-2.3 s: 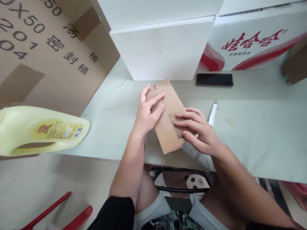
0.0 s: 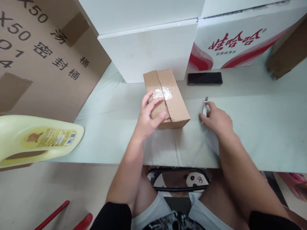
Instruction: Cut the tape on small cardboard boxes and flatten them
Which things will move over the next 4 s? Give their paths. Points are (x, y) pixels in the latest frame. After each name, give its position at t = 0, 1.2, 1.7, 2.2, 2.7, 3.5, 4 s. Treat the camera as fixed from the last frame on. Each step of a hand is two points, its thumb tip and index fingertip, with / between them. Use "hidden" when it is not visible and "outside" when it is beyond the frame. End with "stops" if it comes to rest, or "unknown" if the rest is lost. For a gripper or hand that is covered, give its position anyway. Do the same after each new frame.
small brown cardboard box: (166, 99) (192, 116) (193, 116) (191, 117) stops
white utility knife: (206, 110) (252, 107) (227, 118) (214, 121) (217, 127) (227, 134) (233, 137)
left hand: (167, 114)/(163, 100) (186, 136)/(189, 121) (191, 139)/(194, 122) (188, 137)/(188, 111) stops
right hand: (202, 115)/(205, 104) (228, 98)/(227, 96) (202, 111)/(202, 108) (196, 114)/(196, 112) (199, 119)/(197, 118) (206, 125)/(204, 125) (208, 128)/(206, 132)

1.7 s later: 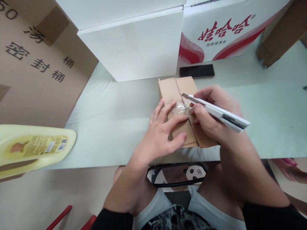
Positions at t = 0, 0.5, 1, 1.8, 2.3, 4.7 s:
small brown cardboard box: (185, 112) (182, 113) (181, 112) (182, 113) (182, 113) (161, 93)
white utility knife: (216, 112) (204, 115) (207, 122) (217, 129) (222, 131) hidden
left hand: (184, 135)/(187, 118) (181, 134)/(180, 107) stops
right hand: (192, 106)/(192, 103) (187, 110)/(186, 107) (189, 115)/(188, 114) (196, 120)/(195, 120) (199, 124)/(197, 127) (181, 107)/(193, 97)

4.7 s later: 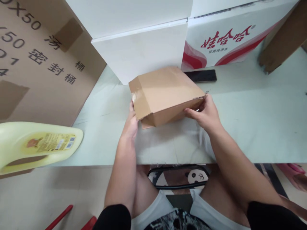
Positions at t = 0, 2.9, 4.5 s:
small brown cardboard box: (166, 96) (167, 116) hidden
right hand: (184, 109)/(196, 100) (191, 106)/(187, 105) unknown

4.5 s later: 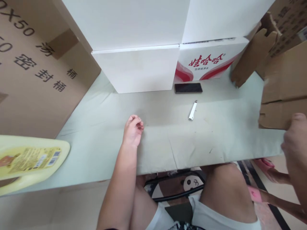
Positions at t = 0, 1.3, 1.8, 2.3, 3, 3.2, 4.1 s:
left hand: (142, 120)/(136, 120) (150, 119)/(144, 119) (147, 119)/(142, 118) (139, 118)/(136, 117) (137, 125)/(129, 124) (136, 124)/(128, 126) (134, 115)/(134, 116)

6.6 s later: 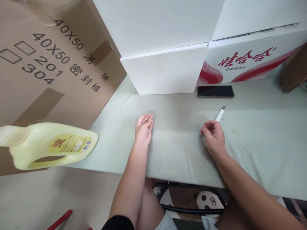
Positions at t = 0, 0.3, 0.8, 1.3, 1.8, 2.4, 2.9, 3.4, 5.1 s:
left hand: (151, 118)/(146, 115) (150, 117)/(147, 115) (152, 119)/(148, 115) (153, 119)/(150, 116) (152, 120)/(151, 117) (151, 128)/(149, 119) (152, 119)/(150, 116) (146, 116)/(143, 124) unknown

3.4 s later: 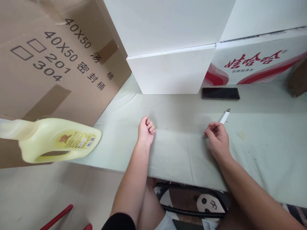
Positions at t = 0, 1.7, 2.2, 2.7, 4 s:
long brown cardboard box: hidden hidden hidden (156, 104) (212, 130)
right hand: (205, 130)/(209, 126) (203, 131)/(206, 129) (203, 130)/(204, 127) (211, 125)/(212, 121) (260, 135)/(246, 112)

